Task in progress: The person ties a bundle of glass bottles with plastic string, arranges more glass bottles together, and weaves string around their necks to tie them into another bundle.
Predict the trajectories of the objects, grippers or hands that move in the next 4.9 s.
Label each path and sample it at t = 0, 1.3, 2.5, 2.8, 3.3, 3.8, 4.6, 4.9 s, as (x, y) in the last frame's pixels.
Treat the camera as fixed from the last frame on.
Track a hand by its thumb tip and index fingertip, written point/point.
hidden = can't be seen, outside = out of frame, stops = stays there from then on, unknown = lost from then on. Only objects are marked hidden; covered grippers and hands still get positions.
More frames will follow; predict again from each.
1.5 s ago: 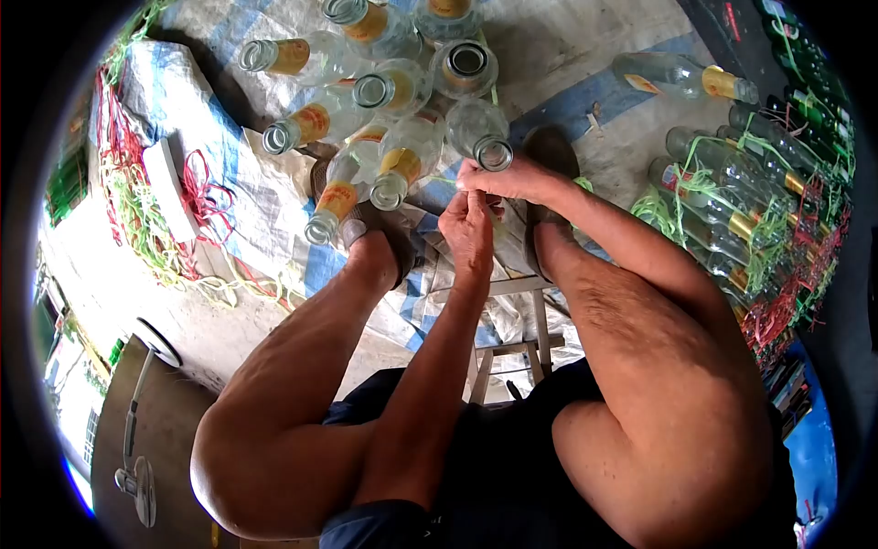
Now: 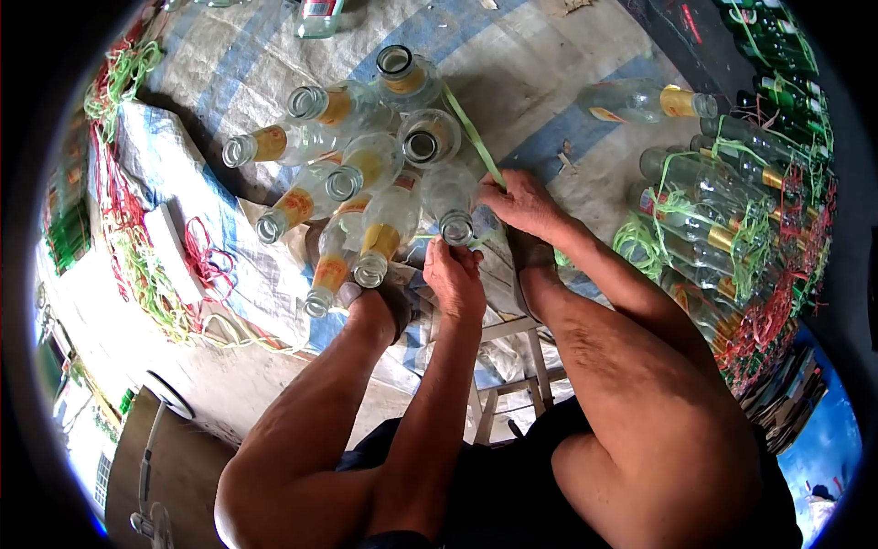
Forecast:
light green plastic string: (487, 162) (523, 191) (500, 203) (496, 195) (491, 192) (485, 184) stops
left hand: (442, 234)/(451, 238) (477, 198)/(489, 202) (479, 198)/(488, 200) (479, 196)/(486, 196) (489, 199)/(488, 193) (489, 197)/(490, 198) (482, 195)/(487, 199) (482, 196)/(486, 201)
right hand: (480, 189)/(485, 190) (531, 221)/(537, 226) (524, 208)/(523, 212) (522, 189)/(519, 200) (516, 178)/(518, 192) (476, 165)/(481, 175) (483, 180)/(478, 185) (491, 181)/(492, 189)

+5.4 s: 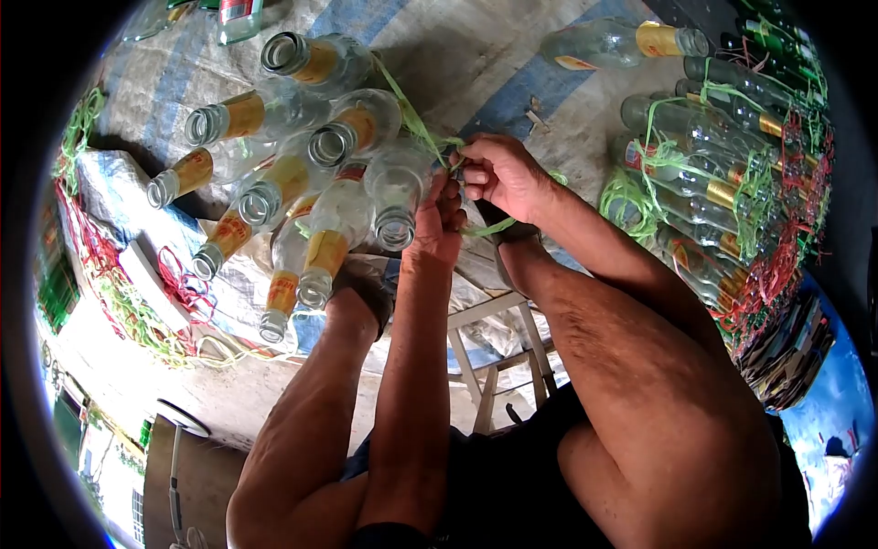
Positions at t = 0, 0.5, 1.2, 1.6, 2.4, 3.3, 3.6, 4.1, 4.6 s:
light green plastic string: (444, 155) (444, 162) (433, 150) (427, 143) (459, 236) (444, 163) (435, 149) stops
left hand: (442, 169)/(444, 175) (441, 173)/(434, 187) (428, 179)/(425, 183) (419, 184)/(421, 184) (405, 185)/(406, 173) (422, 188)/(406, 189) (427, 184)/(413, 194) (434, 178)/(422, 191) (433, 178)/(422, 200)
right hand: (465, 148)/(464, 152) (470, 132)/(477, 139) (457, 90)/(453, 88) (444, 131)/(438, 130) (442, 156)/(437, 156) (452, 142)/(444, 142) (456, 142)/(450, 137) stops

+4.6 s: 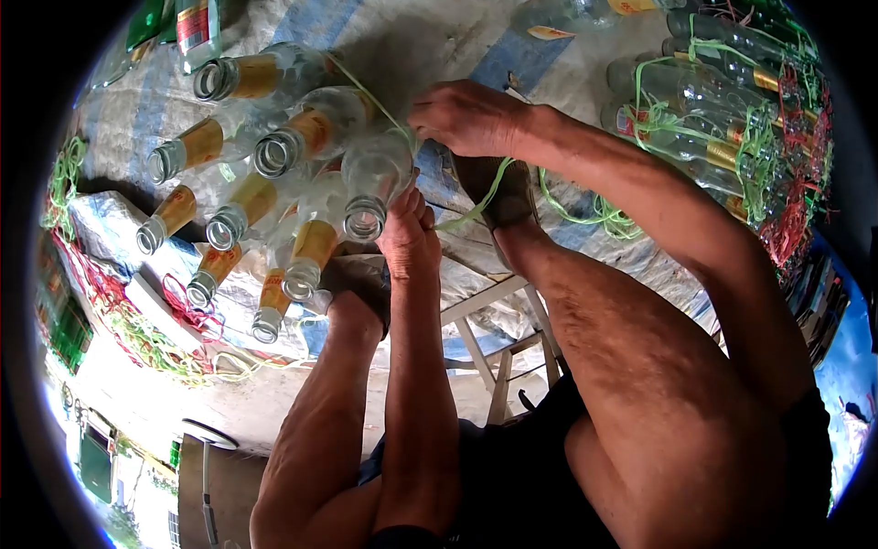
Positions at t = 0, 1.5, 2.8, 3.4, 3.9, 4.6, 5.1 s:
light green plastic string: (413, 148) (424, 166) (428, 169) (433, 168) (427, 166) (424, 161) (420, 167)
left hand: (413, 171)/(404, 196) (419, 171)/(429, 163) (428, 182)/(423, 173) (429, 178)/(422, 170) (430, 172)/(425, 167) (426, 170)/(428, 180) (422, 173)/(424, 179)
right hand: (427, 132)/(427, 129) (452, 149)/(443, 145) (443, 122)/(438, 117) (445, 115)/(439, 113) (417, 108)/(410, 107) (424, 96)/(422, 86) (444, 123)/(437, 115)

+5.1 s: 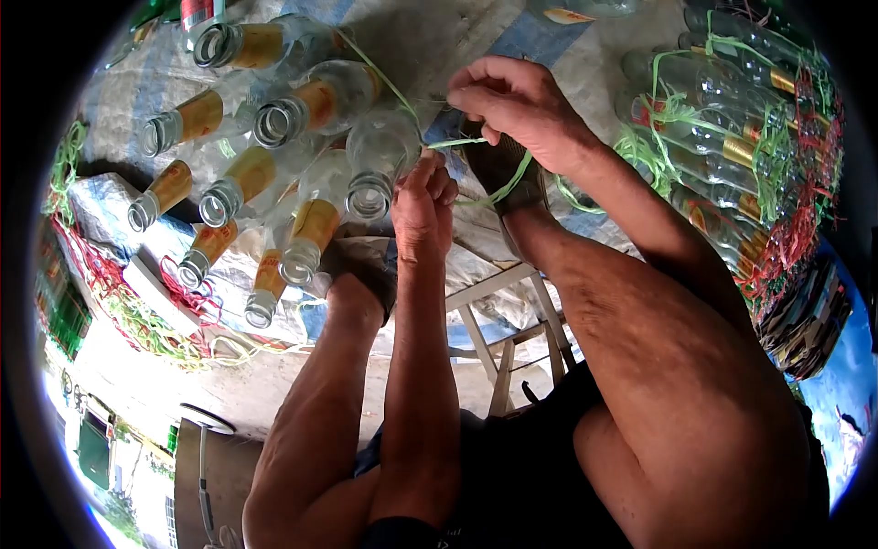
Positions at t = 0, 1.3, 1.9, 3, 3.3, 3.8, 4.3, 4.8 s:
light green plastic string: (429, 145) (423, 143) (423, 143) (424, 150) (425, 149) (421, 148) (421, 151) (442, 172)
left hand: (431, 152)/(433, 159) (417, 148)/(426, 155) (416, 147)/(425, 155) (423, 153)/(436, 159) (426, 152)/(436, 160) (406, 167)/(421, 165) (425, 167)/(437, 163) (448, 184)/(456, 176)
right hand: (457, 98)/(450, 91) (436, 144)/(428, 145) (431, 145)/(424, 150) (438, 148)/(443, 161) (437, 144)/(444, 158) (433, 116)/(440, 131) (435, 127)/(447, 141) (496, 196)/(504, 205)

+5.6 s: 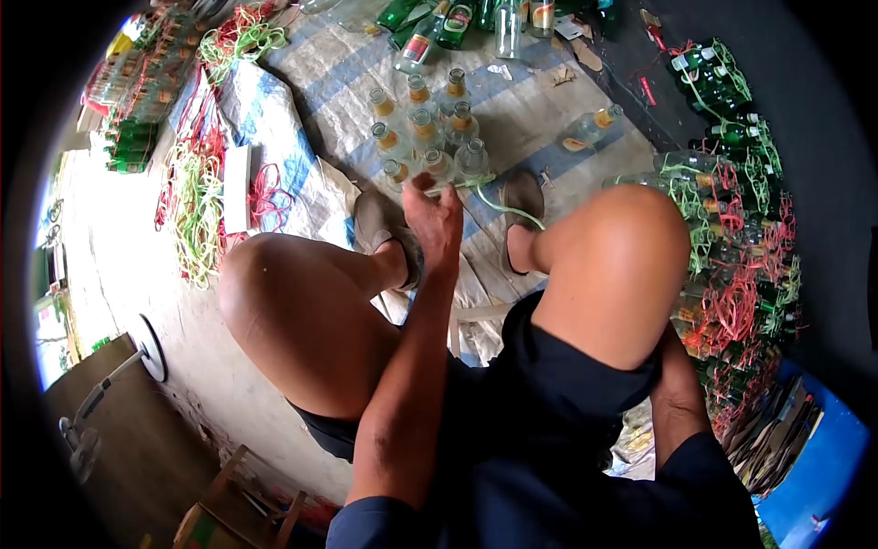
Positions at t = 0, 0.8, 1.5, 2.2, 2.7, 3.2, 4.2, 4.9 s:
left hand: (444, 185)/(421, 173) (449, 164)/(437, 155) stops
right hand: (581, 207)/(581, 207) (573, 124)/(571, 119) (429, 78)/(419, 62) (409, 92)/(417, 78) (407, 90)/(413, 76) (407, 84)/(411, 65) (413, 116)/(415, 102) (421, 111)/(415, 92)

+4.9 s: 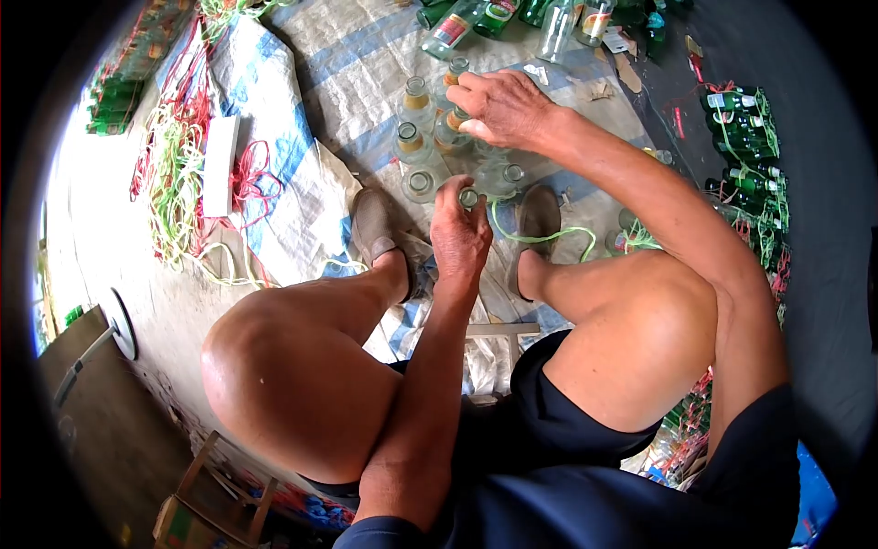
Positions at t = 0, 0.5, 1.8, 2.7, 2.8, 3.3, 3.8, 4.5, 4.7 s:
clear glass bottle with gold neck label: (653, 156) (653, 156) (628, 154) (478, 148) (474, 148) (467, 155) (455, 156) (458, 164) (459, 164)
left hand: (480, 195)/(468, 177) (483, 200)/(473, 182) (479, 206)/(456, 191) (476, 206)/(453, 193) (473, 212)/(453, 194) (472, 210)/(451, 196) (472, 222)/(456, 201) (481, 210)/(461, 193) (479, 212)/(463, 193)
right hand: (464, 120)/(462, 95) (643, 113)/(659, 110) (738, 127)/(731, 132) (499, 123)/(533, 110) (496, 125)/(529, 108) (485, 142)/(504, 121) (451, 141)/(472, 122) (461, 163)/(469, 145) (462, 166)/(469, 147)

